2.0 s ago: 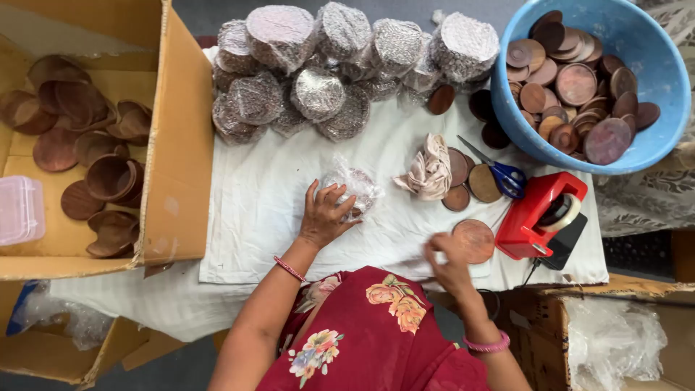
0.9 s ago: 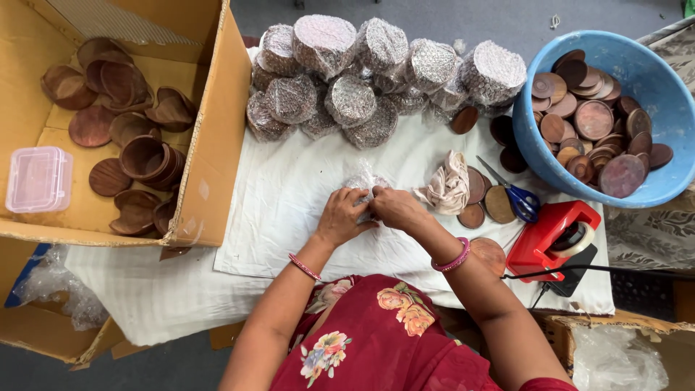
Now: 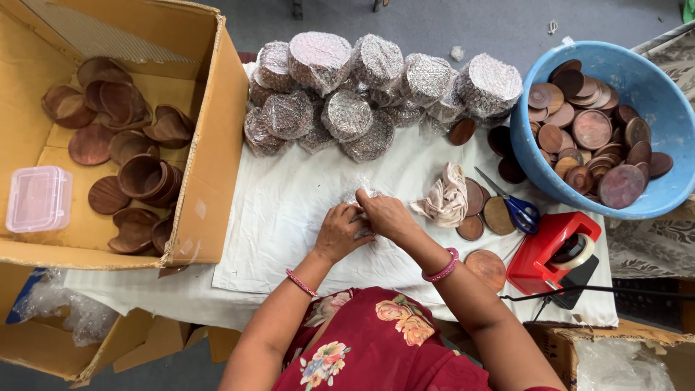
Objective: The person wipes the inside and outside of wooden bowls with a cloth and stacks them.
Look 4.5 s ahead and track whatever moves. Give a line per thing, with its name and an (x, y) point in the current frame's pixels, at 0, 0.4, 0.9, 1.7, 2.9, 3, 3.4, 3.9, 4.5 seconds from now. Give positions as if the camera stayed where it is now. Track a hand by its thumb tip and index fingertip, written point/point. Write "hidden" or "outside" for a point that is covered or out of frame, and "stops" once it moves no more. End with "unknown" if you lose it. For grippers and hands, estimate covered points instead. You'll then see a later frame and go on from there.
bubble-wrapped bowl: (362, 206) (363, 207) (362, 207) (370, 212) (375, 214) stops
left hand: (372, 238)/(364, 224) (373, 239)/(358, 226) (370, 240)/(356, 228) (369, 194)/(359, 186) (375, 220)/(370, 184) (373, 220)/(368, 184) (375, 220)/(370, 184) (377, 219)/(372, 184) (378, 222)/(372, 192)
right hand: (366, 218)/(367, 203) (371, 225)/(374, 184) (370, 230)/(376, 197) (396, 201)/(401, 193) (561, 274)/(554, 275) (564, 275)/(557, 275) (554, 294)/(553, 288) (510, 279)/(508, 279) (379, 184)/(380, 195)

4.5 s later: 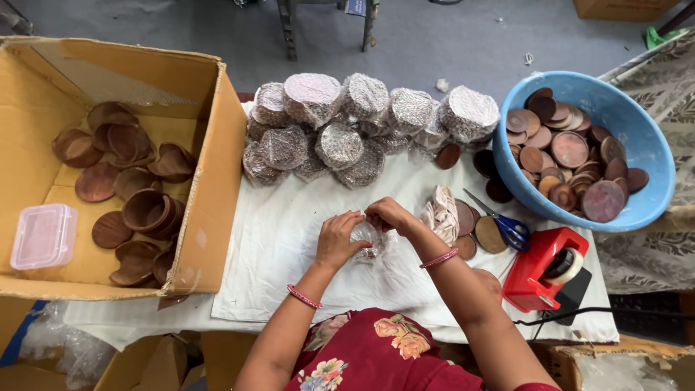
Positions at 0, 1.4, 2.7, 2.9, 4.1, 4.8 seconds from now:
bubble-wrapped bowl: (367, 236) (369, 238) (362, 226) (358, 226) (381, 214) (424, 142)
left hand: (369, 246)/(362, 218) (369, 248)/(363, 216) (353, 222)/(332, 201) (369, 248)/(339, 202) (377, 236)/(356, 198) (419, 184)/(388, 161)
right hand: (368, 209)/(370, 220) (386, 222)/(381, 219) (381, 219)/(389, 202) (367, 223)/(376, 206) (401, 205)/(403, 201) (435, 149)/(431, 154)

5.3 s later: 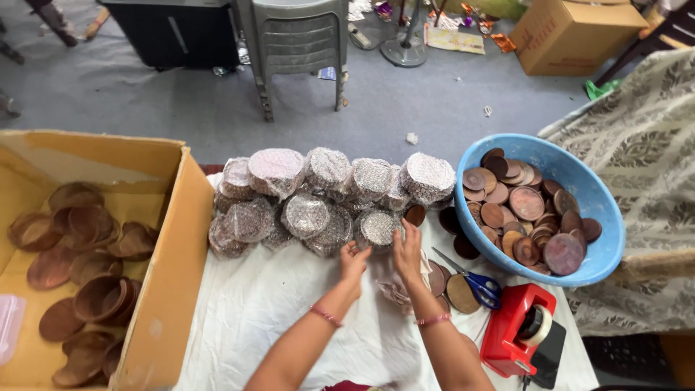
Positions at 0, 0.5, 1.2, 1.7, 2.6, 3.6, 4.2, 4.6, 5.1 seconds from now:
pale wiping cloth: (397, 291) (363, 281) (400, 326) (423, 329) (407, 369) (410, 386) (358, 312) (316, 307) (318, 302)
round wooden bowl: hidden hidden (219, 370) (242, 389) (335, 320) (352, 304) (353, 312) (350, 303) (350, 304)
left hand: (369, 248)/(356, 242) (115, 315)/(108, 310) (189, 272)/(179, 257) (258, 337)/(257, 318) (323, 295)/(326, 282) (358, 347)/(355, 322) (333, 290)/(350, 289) (317, 297)/(333, 292) (317, 298)/(329, 288)
right hand: (397, 230)/(404, 218) (368, 291)/(364, 285) (403, 342)/(407, 317) (428, 344)/(426, 325) (418, 363)/(414, 364) (420, 374)/(415, 371) (377, 300)/(377, 285) (317, 304)/(326, 278) (319, 303)/(328, 276)

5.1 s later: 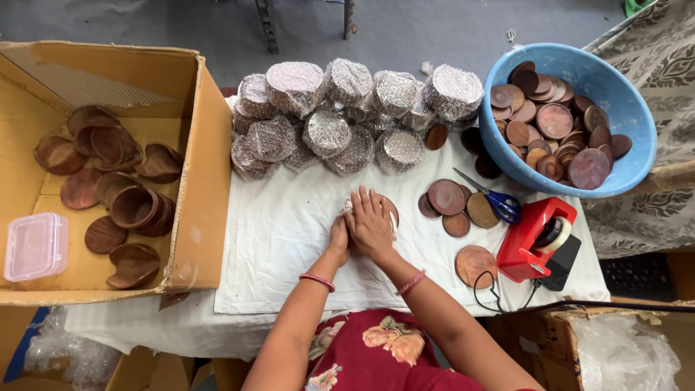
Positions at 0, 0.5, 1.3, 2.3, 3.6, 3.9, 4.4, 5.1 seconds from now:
pale wiping cloth: (351, 206) (363, 216) (383, 214) (366, 199) (352, 234) (358, 227) (354, 248) (355, 236)
round wooden bowl: (376, 217) (375, 223) (369, 224) (361, 219) stops
left hand: (344, 213)/(354, 207) (321, 207)/(357, 209) (360, 216)/(357, 208) (343, 206)/(352, 203) (326, 204)/(356, 202) (344, 208)/(357, 203) (312, 205)/(349, 204) (347, 211)/(355, 205)
right hand: (348, 214)/(355, 191) (346, 243)/(340, 221) (377, 223)/(392, 201) (373, 192)/(377, 183) (352, 202)/(358, 190) (354, 222)/(373, 195) (335, 208)/(337, 196) (351, 192)/(357, 196)

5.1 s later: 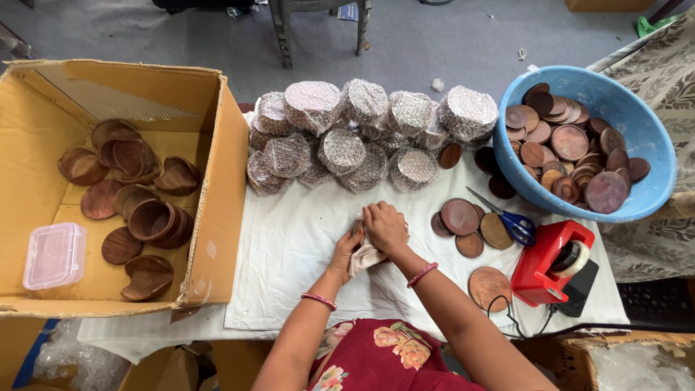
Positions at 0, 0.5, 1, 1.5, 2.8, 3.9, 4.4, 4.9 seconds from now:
pale wiping cloth: (368, 254) (396, 228) (402, 229) (376, 232) (375, 224) (387, 223) (386, 200) (372, 208)
left hand: (361, 228)/(368, 222) (360, 226)/(367, 223) (339, 224)/(368, 225) (332, 223)/(363, 226) (355, 226)/(366, 224) (360, 226)/(368, 222) (337, 221)/(360, 220) (329, 223)/(359, 219)
right hand: (365, 210)/(370, 213) (412, 191)/(411, 199) (360, 229)/(363, 212) (349, 260)/(347, 237) (371, 238)/(372, 218) (383, 235)/(392, 216) (371, 212)/(380, 192) (366, 215)/(369, 203)

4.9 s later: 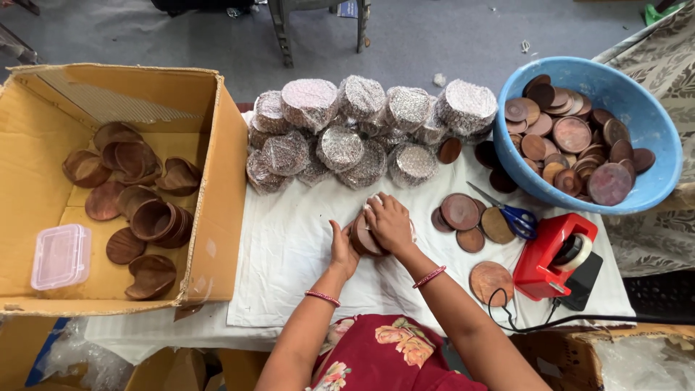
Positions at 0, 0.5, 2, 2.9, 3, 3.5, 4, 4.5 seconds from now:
pale wiping cloth: (372, 204) (381, 217) (388, 214) (390, 214) (377, 226) (403, 239) (383, 222) (371, 225)
round wooden bowl: (370, 234) (370, 236) (375, 237) (377, 237) (373, 236) (391, 224) (380, 226) (382, 232)
left hand: (329, 220)/(360, 216) (334, 221)/(363, 219) (362, 222)/(366, 217) (354, 219)/(372, 221) (343, 214)/(370, 217) (379, 208)/(381, 210) (372, 212)/(371, 207) (361, 214)/(372, 216)
right hand: (366, 211)/(369, 199) (376, 231)/(382, 204) (375, 229)/(393, 207) (384, 230)/(394, 207) (367, 246)/(376, 219) (416, 199)/(398, 196) (390, 216)/(390, 205) (354, 261)/(361, 236)

